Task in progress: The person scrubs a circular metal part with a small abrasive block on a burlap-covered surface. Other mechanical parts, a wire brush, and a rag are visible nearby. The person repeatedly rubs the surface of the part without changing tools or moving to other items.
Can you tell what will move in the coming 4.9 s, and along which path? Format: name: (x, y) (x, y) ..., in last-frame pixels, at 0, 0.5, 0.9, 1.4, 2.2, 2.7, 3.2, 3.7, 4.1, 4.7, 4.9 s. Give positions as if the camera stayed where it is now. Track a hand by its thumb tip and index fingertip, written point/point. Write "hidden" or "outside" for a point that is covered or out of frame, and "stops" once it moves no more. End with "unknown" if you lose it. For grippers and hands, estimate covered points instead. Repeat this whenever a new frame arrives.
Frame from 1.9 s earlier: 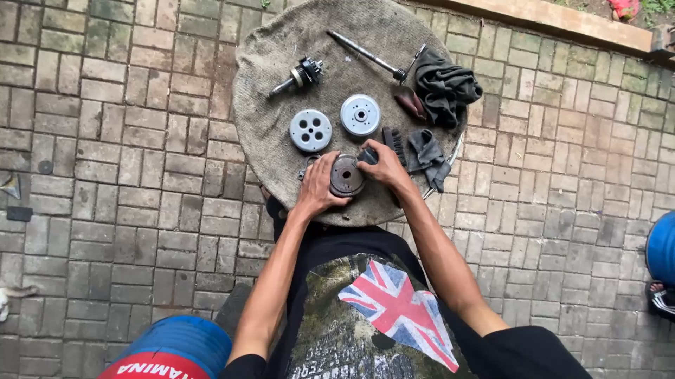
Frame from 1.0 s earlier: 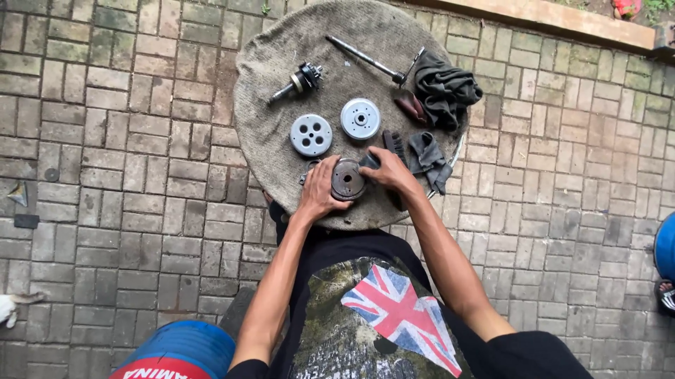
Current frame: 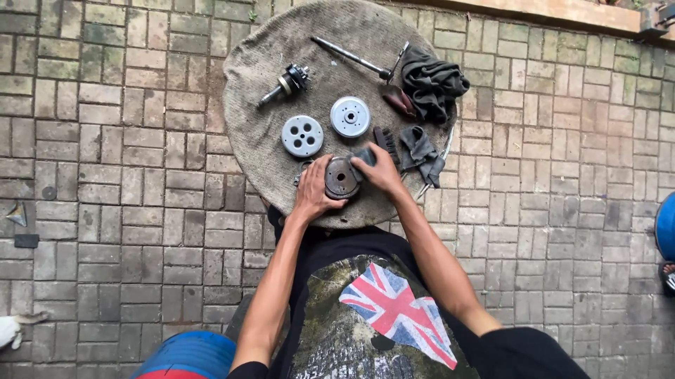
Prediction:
small dark gray abrasive block: (364, 158) (369, 193) (372, 196) (367, 175) (368, 171) (367, 171) (368, 171) (367, 171) (369, 179) (368, 176) (365, 166)
left hand: (346, 204)/(331, 156) (335, 206)/(340, 154) (344, 207)/(338, 146) (356, 197)/(326, 156) stops
right hand: (349, 160)/(358, 156) (357, 196)/(365, 188) (353, 194)/(358, 191) (357, 173)/(364, 174) (354, 169)/(367, 171) (353, 170)/(367, 174) (354, 170)/(368, 174) (353, 168)/(367, 172) (355, 176)/(369, 181) (355, 172)/(368, 178) (351, 162)/(365, 168)

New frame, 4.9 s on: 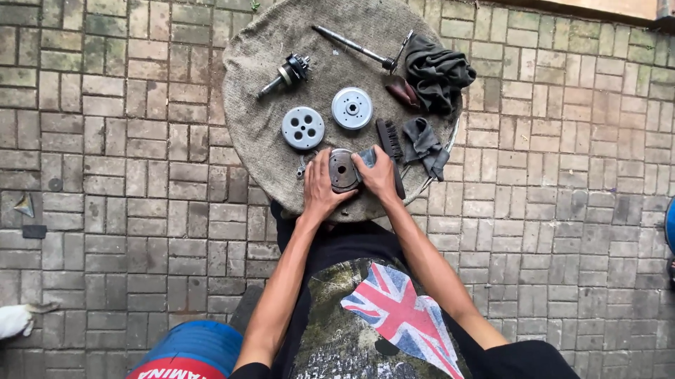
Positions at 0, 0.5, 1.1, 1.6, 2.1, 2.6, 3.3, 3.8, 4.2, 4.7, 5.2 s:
small dark gray abrasive block: (367, 159) (369, 160) (367, 158) (369, 163) (367, 158) (366, 155) (371, 175) (367, 174) (363, 157) stops
right hand: (353, 155)/(367, 161) (355, 156)/(368, 162) (353, 157)/(367, 161) (355, 161)/(369, 166) (352, 156)/(368, 161) (350, 153)/(367, 157) (357, 172)/(372, 176) (353, 170)/(369, 175) (350, 151)/(364, 158) stops

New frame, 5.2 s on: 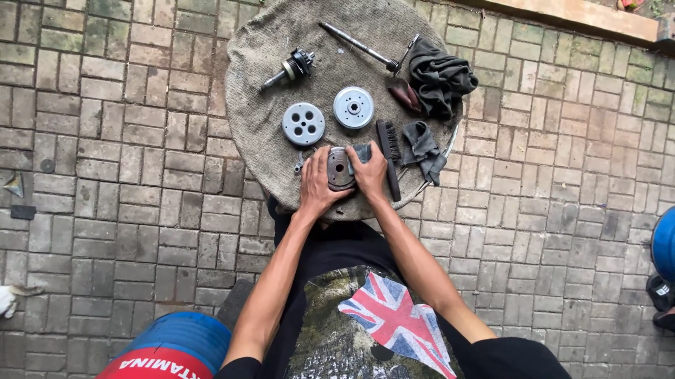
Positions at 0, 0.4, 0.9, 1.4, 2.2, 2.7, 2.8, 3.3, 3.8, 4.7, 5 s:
small dark gray abrasive block: (362, 154) (363, 168) (366, 175) (363, 177) (360, 156) (359, 154) (359, 154) (359, 150) (364, 181) (355, 186) (356, 180)
right hand: (347, 146)/(361, 155) (350, 160)/(365, 168) (353, 168)/(368, 175) (350, 170)/(365, 178) (346, 150)/(361, 157) (346, 146)/(362, 154) (346, 146)/(362, 154) (344, 144)/(359, 152) (351, 175)/(364, 181) (351, 178)/(353, 173) (343, 202)/(348, 177)

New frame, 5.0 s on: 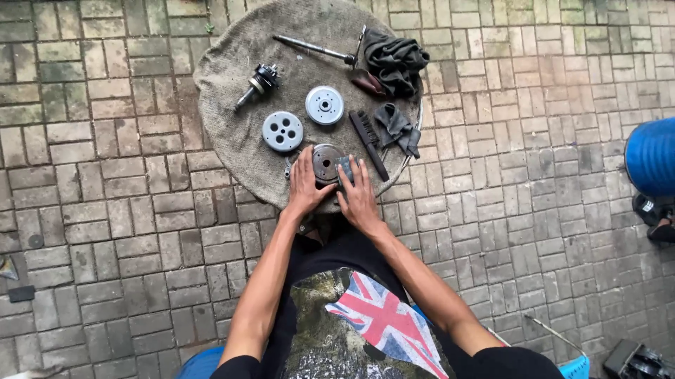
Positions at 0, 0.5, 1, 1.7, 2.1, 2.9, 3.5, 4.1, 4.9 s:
small dark gray abrasive block: (345, 168) (344, 160) (343, 152) (347, 161) (349, 149) (340, 153) (351, 162) (343, 149) (345, 154)
right hand: (338, 192)/(337, 168) (339, 186)/(336, 159) (330, 167)/(331, 149) (341, 176)/(337, 162) (348, 148)/(346, 139) (336, 151)/(344, 148) (347, 158)/(354, 149) (331, 152)/(342, 142) (334, 158)/(345, 150)

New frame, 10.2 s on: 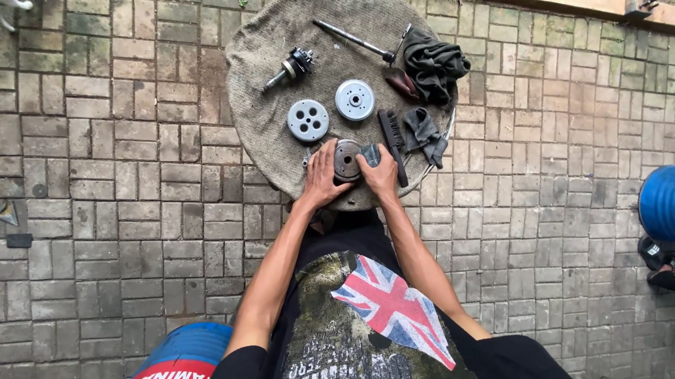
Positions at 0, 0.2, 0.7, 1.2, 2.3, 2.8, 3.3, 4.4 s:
small dark gray abrasive block: (370, 156) (376, 155) (366, 151) (362, 148) (363, 145) (362, 146) (365, 150) (359, 144)
right hand: (357, 155)/(370, 150) (367, 148)/(377, 152) (361, 153)/(374, 139) (356, 153)/(366, 138) (353, 151)/(366, 136) (354, 152)/(367, 136) (356, 157)/(368, 140) (351, 149)/(363, 130)

